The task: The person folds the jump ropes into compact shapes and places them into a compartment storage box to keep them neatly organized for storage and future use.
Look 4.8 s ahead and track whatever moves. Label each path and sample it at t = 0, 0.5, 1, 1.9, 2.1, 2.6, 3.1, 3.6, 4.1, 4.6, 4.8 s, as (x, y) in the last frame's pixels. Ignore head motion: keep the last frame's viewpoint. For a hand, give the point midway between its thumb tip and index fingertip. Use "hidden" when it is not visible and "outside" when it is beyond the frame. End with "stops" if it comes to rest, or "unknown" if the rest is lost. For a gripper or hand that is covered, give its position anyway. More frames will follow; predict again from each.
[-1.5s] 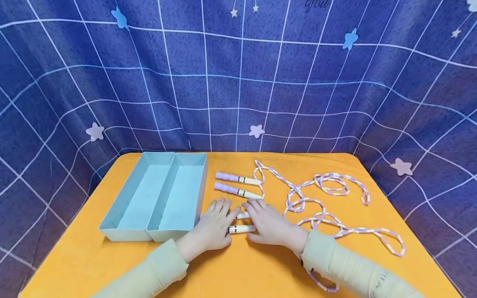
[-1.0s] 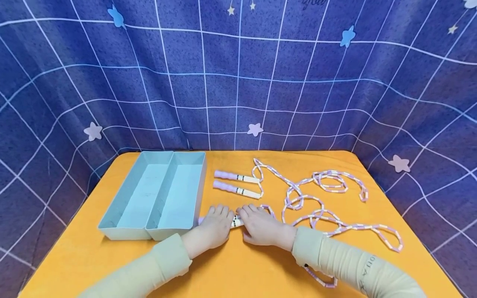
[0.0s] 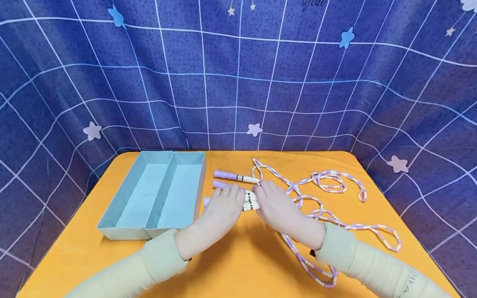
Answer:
purple and white beaded jump rope: (252, 201) (259, 202) (260, 202) (256, 160) (249, 148) (235, 143) (234, 150) (243, 156) (250, 156) (264, 166) (275, 171)
left hand: (233, 197) (235, 194) (235, 193) (210, 154) (200, 144) (189, 142) (193, 150) (201, 153) (211, 153) (230, 156) (239, 159)
right hand: (253, 199) (263, 198) (263, 199) (277, 208) (281, 214) (291, 212) (293, 197) (299, 165) (298, 139) (277, 142) (271, 143)

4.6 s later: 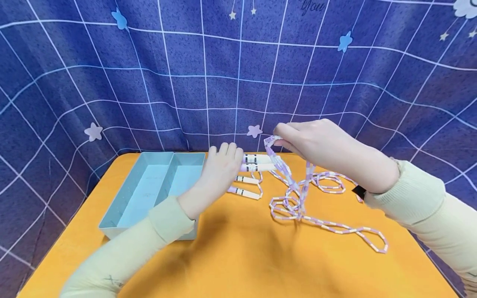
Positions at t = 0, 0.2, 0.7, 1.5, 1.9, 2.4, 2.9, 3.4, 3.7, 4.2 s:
purple and white beaded jump rope: (266, 164) (276, 170) (285, 180) (284, 187) (278, 180) (264, 156) (242, 139) (234, 141) (240, 148) (249, 154)
left hand: (231, 156) (240, 159) (251, 164) (257, 171) (247, 166) (227, 148) (205, 137) (201, 138) (207, 144) (217, 148)
right hand: (279, 142) (272, 143) (272, 137) (276, 139) (283, 144) (291, 155) (295, 173) (294, 174) (299, 165) (287, 157)

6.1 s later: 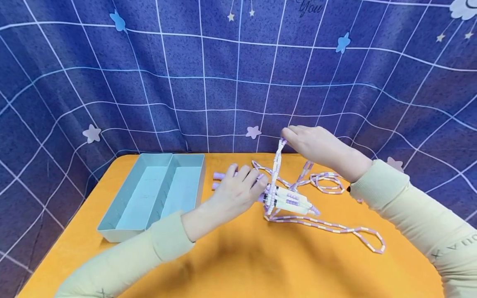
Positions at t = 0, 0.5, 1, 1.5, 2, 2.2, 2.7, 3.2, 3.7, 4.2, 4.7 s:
purple and white beaded jump rope: (283, 199) (277, 182) (267, 170) (258, 158) (247, 149) (242, 146) (228, 142) (228, 144) (238, 153) (252, 165) (264, 177)
left hand: (254, 181) (247, 168) (237, 167) (227, 158) (215, 147) (209, 143) (197, 140) (195, 142) (207, 149) (222, 156) (238, 167)
right hand: (284, 141) (280, 156) (266, 170) (263, 184) (267, 197) (268, 198) (274, 195) (279, 180) (281, 164) (275, 160) (271, 152)

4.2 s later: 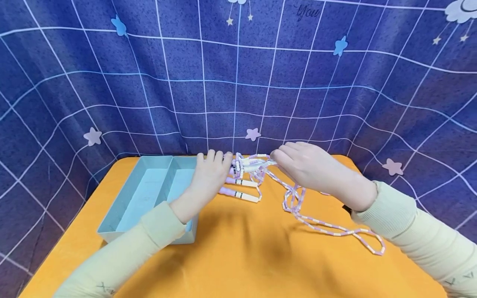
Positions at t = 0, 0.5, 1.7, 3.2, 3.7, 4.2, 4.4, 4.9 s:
purple and white beaded jump rope: (250, 166) (263, 179) (280, 213) (271, 181) (258, 163) (243, 147) (237, 144) (226, 139)
left hand: (222, 158) (238, 169) (253, 192) (240, 169) (227, 156) (213, 146) (207, 142) (197, 137)
right hand: (273, 161) (269, 154) (276, 144) (262, 177) (265, 192) (267, 203) (265, 207) (267, 203)

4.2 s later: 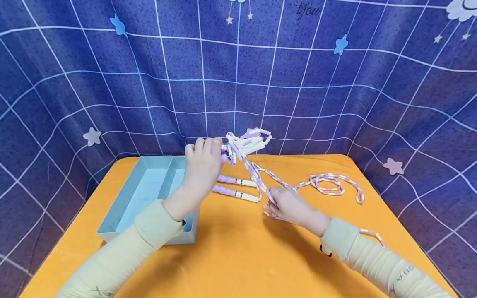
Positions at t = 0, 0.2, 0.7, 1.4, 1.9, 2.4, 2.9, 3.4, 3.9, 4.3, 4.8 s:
purple and white beaded jump rope: (243, 147) (237, 143) (226, 139) (227, 147) (240, 159) (255, 175) (270, 195) (277, 212) (280, 214) (277, 203) (270, 183)
left hand: (213, 146) (207, 141) (197, 137) (200, 145) (214, 154) (232, 166) (247, 181) (254, 192) (255, 192) (253, 187) (249, 177)
right hand: (267, 202) (265, 207) (267, 203) (277, 183) (272, 169) (275, 153) (280, 133) (273, 138) (271, 145) (271, 153) (267, 163)

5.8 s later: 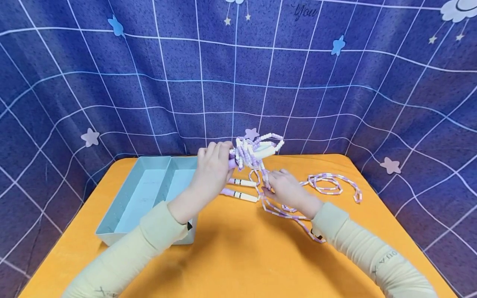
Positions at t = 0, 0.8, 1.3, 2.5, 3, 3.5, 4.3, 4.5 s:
purple and white beaded jump rope: (252, 152) (224, 132) (219, 134) (252, 175) (273, 205) (277, 223) (266, 197) (261, 187)
left hand: (227, 155) (204, 139) (196, 141) (228, 166) (249, 187) (253, 198) (241, 185) (234, 179)
right hand: (261, 187) (262, 200) (267, 182) (272, 148) (269, 141) (273, 144) (277, 158) (278, 164)

